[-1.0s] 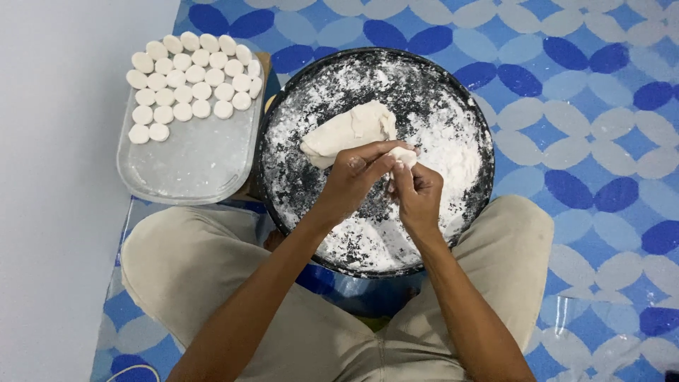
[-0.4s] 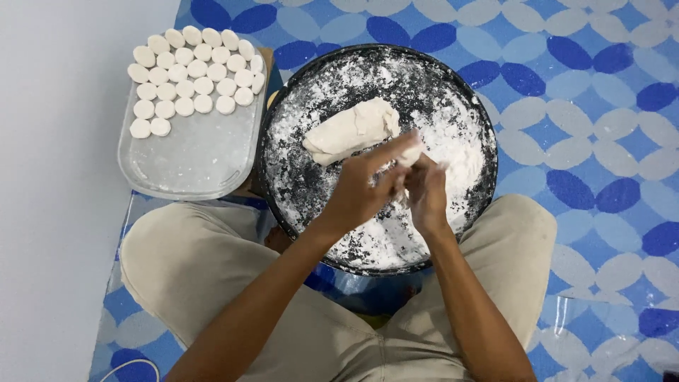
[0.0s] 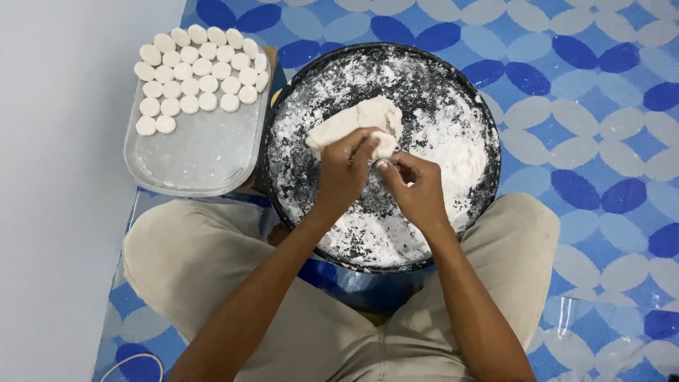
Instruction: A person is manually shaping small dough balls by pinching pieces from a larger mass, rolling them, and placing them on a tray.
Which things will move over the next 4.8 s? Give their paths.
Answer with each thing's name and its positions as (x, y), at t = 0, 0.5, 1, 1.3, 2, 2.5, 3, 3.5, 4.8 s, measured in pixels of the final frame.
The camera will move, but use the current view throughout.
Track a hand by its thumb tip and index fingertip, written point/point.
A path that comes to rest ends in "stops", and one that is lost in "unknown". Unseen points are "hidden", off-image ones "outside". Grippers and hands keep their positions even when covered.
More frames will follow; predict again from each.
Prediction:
small white dough piece: (383, 145) (385, 151) (384, 158) (388, 158) (397, 159) (397, 165) (402, 168) (382, 149) (387, 169)
left hand: (375, 137)/(386, 135) (371, 141)/(384, 154) (376, 147)/(386, 171) (396, 149)/(406, 157) (416, 169)/(413, 162) (389, 157)/(400, 181) (415, 183)/(410, 169) (388, 163)/(394, 156) (395, 175)/(404, 164)
right hand: (380, 164)/(378, 172) (381, 161)/(389, 131) (376, 170)/(421, 124) (379, 170)/(412, 125) (401, 159)/(417, 132) (379, 168)/(387, 133) (390, 162)/(398, 158) (373, 179)/(386, 130) (386, 164)/(384, 151)

